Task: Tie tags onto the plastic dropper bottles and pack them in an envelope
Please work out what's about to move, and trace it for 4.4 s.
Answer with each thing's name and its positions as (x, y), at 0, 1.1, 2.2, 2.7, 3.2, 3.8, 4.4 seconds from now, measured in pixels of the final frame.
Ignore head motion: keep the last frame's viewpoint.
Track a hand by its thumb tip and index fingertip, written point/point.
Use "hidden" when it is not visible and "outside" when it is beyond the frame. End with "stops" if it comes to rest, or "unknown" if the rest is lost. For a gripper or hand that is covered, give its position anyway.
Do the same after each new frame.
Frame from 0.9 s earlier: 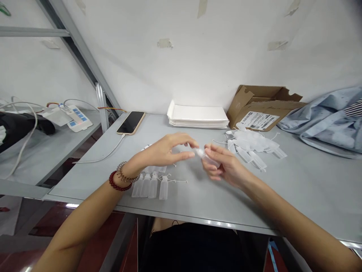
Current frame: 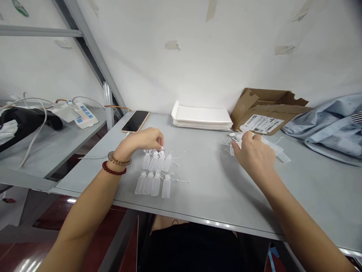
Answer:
translucent plastic dropper bottle: (166, 187) (166, 188) (203, 160) (211, 154) (210, 153) (208, 151) (205, 148)
small white bottle cap: hidden (167, 137) (194, 150) (193, 155) (196, 155) (194, 151) (193, 145)
left hand: (160, 148)/(160, 149) (166, 138)/(169, 139) (195, 153)/(198, 150) (195, 159)/(199, 156) (197, 158)/(198, 154) (196, 152)/(196, 150) (195, 145)/(193, 143)
right hand: (234, 142)/(243, 142) (160, 207)/(161, 179) (206, 171)/(203, 151) (219, 148)/(203, 152) (217, 143)/(206, 150) (216, 146)/(210, 146) (215, 148)/(211, 146)

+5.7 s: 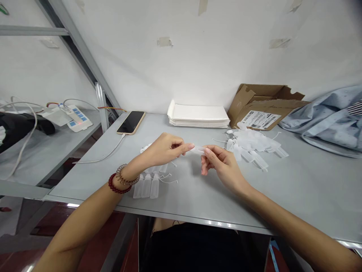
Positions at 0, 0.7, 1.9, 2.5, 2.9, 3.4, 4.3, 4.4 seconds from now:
small white bottle cap: (191, 147) (193, 144) (190, 150) (189, 156) (190, 151) (191, 153) hidden hidden
left hand: (195, 146)/(182, 158) (195, 150)/(188, 156) (194, 151)/(185, 164) (194, 159)/(182, 166) (192, 153)/(184, 160) (195, 154)/(182, 163) (163, 137)/(162, 141) (159, 144)/(158, 147)
right hand: (205, 148)/(202, 156) (204, 149)/(202, 156) (204, 158)/(200, 154) (200, 153)/(208, 167) (199, 153)/(203, 166) (200, 153)/(205, 167) (232, 137)/(231, 133) (222, 141)/(220, 137)

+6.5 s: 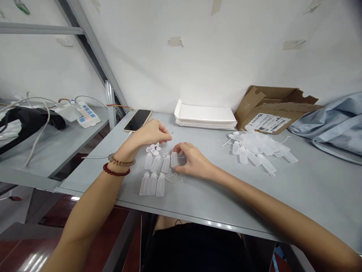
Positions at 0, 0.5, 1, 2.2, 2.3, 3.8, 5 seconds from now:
translucent plastic dropper bottle: (174, 159) (192, 161) (194, 164) (198, 156) stops
small white bottle cap: hidden (188, 150) (192, 152) (195, 148) (195, 148) (194, 149) (193, 153)
left hand: (171, 140)/(169, 142) (191, 148)/(187, 153) (196, 151)/(192, 157) (198, 149)/(197, 152) (198, 149)/(197, 151) (201, 147)/(191, 155) (198, 153)/(192, 158)
right hand: (175, 168)/(174, 154) (196, 172)/(192, 155) (198, 173)/(193, 157) (199, 163)/(208, 164) (201, 162)/(211, 163) (199, 164)/(212, 167) (200, 162)/(213, 166)

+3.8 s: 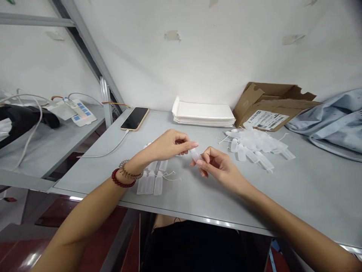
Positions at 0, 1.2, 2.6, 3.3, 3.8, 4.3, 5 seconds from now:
translucent plastic dropper bottle: (195, 155) (196, 157) (248, 130) (275, 162) (273, 163) hidden hidden
small white bottle cap: (192, 147) (191, 151) (240, 124) hidden hidden hidden hidden
left hand: (199, 145)/(190, 153) (196, 151)/(190, 156) (194, 141)/(193, 146) (181, 136)/(178, 141) (157, 148)/(151, 148) (162, 141)/(159, 143) (163, 131)/(160, 134)
right hand: (197, 162)/(210, 165) (198, 160)/(211, 164) (248, 134)/(269, 143) (273, 152)/(297, 156) (273, 145)/(288, 152) (179, 163)/(180, 156) (165, 151)/(160, 153)

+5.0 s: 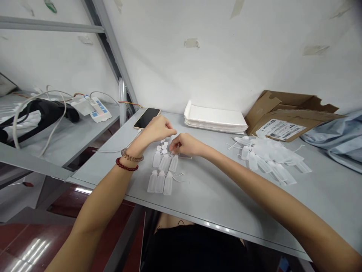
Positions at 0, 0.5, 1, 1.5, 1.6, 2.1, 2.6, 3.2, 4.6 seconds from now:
translucent plastic dropper bottle: (174, 163) (174, 163) (174, 163) (171, 165) (170, 165) (170, 164) (174, 162) (177, 161) (215, 151)
left hand: (176, 133)/(172, 135) (176, 131)/(172, 135) (177, 131)/(172, 135) (177, 130)/(172, 134) (176, 130)/(172, 134) (176, 130)/(172, 134) (176, 130)/(172, 134) (177, 131)/(173, 134) (206, 154)/(205, 154)
right hand: (175, 152)/(170, 154) (176, 150)/(175, 152) (178, 153)/(177, 154) (173, 160)/(173, 159) (171, 164)/(171, 159) (167, 172)/(168, 159) (174, 170)/(169, 156) (171, 174)/(170, 154) (223, 141)/(209, 148)

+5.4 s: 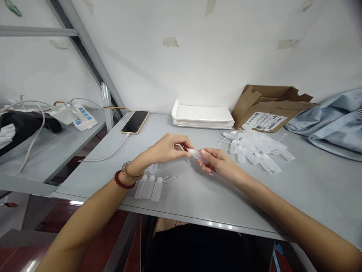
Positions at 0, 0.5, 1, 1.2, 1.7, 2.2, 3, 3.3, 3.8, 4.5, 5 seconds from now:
translucent plastic dropper bottle: (199, 156) (197, 154) (197, 154) (196, 154) (196, 153) (196, 152) (201, 158) (196, 157) (250, 124) (254, 130) hidden
small white bottle cap: (191, 151) (190, 148) (191, 149) (190, 150) (191, 149) (191, 151) (194, 154) (192, 154) (241, 122) (247, 126) hidden
left hand: (191, 154)/(193, 152) (194, 145)/(187, 152) (195, 147)/(191, 149) (195, 149)/(185, 157) (196, 147)/(187, 154) (196, 148)/(188, 159) (197, 156)/(196, 156) (197, 152)/(191, 159) (187, 135)/(186, 138) (169, 141)/(167, 142) (165, 148)/(164, 148)
right hand: (198, 150)/(199, 161) (199, 150)/(198, 161) (199, 151)/(197, 161) (198, 151)/(195, 156) (200, 151)/(195, 155) (199, 154)/(193, 153) (200, 152)/(203, 161) (198, 152)/(196, 160) (248, 126)/(248, 125) (260, 128)/(262, 129) (206, 157)/(204, 156)

